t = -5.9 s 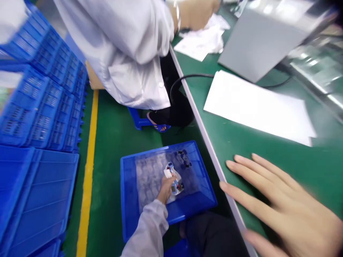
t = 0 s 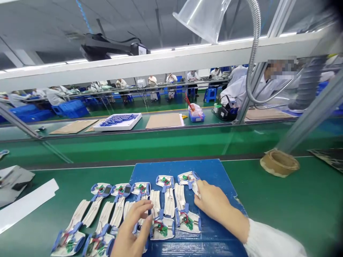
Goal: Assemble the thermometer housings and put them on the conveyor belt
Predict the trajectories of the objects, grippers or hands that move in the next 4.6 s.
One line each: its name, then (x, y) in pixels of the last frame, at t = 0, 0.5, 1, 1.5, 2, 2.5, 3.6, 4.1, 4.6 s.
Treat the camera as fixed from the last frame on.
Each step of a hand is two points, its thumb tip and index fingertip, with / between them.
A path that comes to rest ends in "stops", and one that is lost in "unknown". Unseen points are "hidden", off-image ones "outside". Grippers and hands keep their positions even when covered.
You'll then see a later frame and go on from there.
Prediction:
white and blue thermometer housing: (191, 182) (189, 222) (183, 238) (174, 236) (170, 232) (169, 237) (162, 249) (161, 255) outside
left hand: (151, 217)/(155, 211) (190, 208)/(192, 205) (183, 239)/(183, 221) (180, 237)/(180, 220) (176, 234)/(177, 219) (178, 240)/(183, 222) (175, 236)/(178, 214) (173, 243)/(180, 218) (175, 242)/(181, 218)
right hand: (199, 194)/(199, 192) (211, 233)/(209, 238) (190, 234)/(179, 230) (185, 230)/(176, 233) (183, 227)/(175, 231) (179, 218)/(185, 230) (186, 231)/(181, 236) (188, 237)/(183, 241) (189, 239)/(184, 245)

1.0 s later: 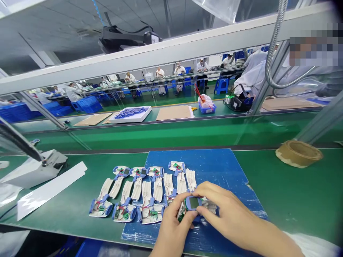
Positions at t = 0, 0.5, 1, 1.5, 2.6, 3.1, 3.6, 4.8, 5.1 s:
white and blue thermometer housing: (195, 206) (187, 204) (183, 201) (184, 202) (180, 205) (180, 206) (179, 207) (174, 203) (180, 203)
left hand: (195, 209)/(194, 196) (191, 208)/(191, 196) (188, 206)/(188, 196) (190, 210)/(194, 197) (187, 206)/(189, 191) (186, 211)/(191, 194) (187, 210)/(192, 194) (192, 219)/(190, 207) (180, 193)/(185, 198)
right hand: (201, 205)/(191, 201) (196, 202)/(188, 204) (195, 200)/(187, 203) (191, 192)/(196, 202) (197, 202)/(193, 206) (200, 206)/(194, 209) (201, 208)/(196, 212) (193, 216)/(187, 212) (198, 211)/(193, 195)

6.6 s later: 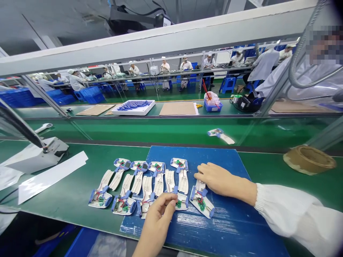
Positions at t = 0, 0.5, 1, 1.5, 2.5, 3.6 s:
white and blue thermometer housing: (201, 198) (192, 205) (189, 215) (186, 210) (229, 136) (229, 136)
white and blue thermometer housing: (181, 171) (181, 171) (181, 171) (181, 171) (181, 171) (196, 173)
left hand: (176, 199)/(179, 199) (190, 202)/(190, 192) (189, 221)/(187, 205) (180, 206)/(180, 201) (150, 198)/(151, 198) (152, 188)/(153, 181)
right hand: (207, 176)/(201, 181) (208, 206)/(201, 196) (200, 216)/(189, 212) (199, 214)/(191, 202) (184, 167)/(189, 162) (207, 180)/(209, 180)

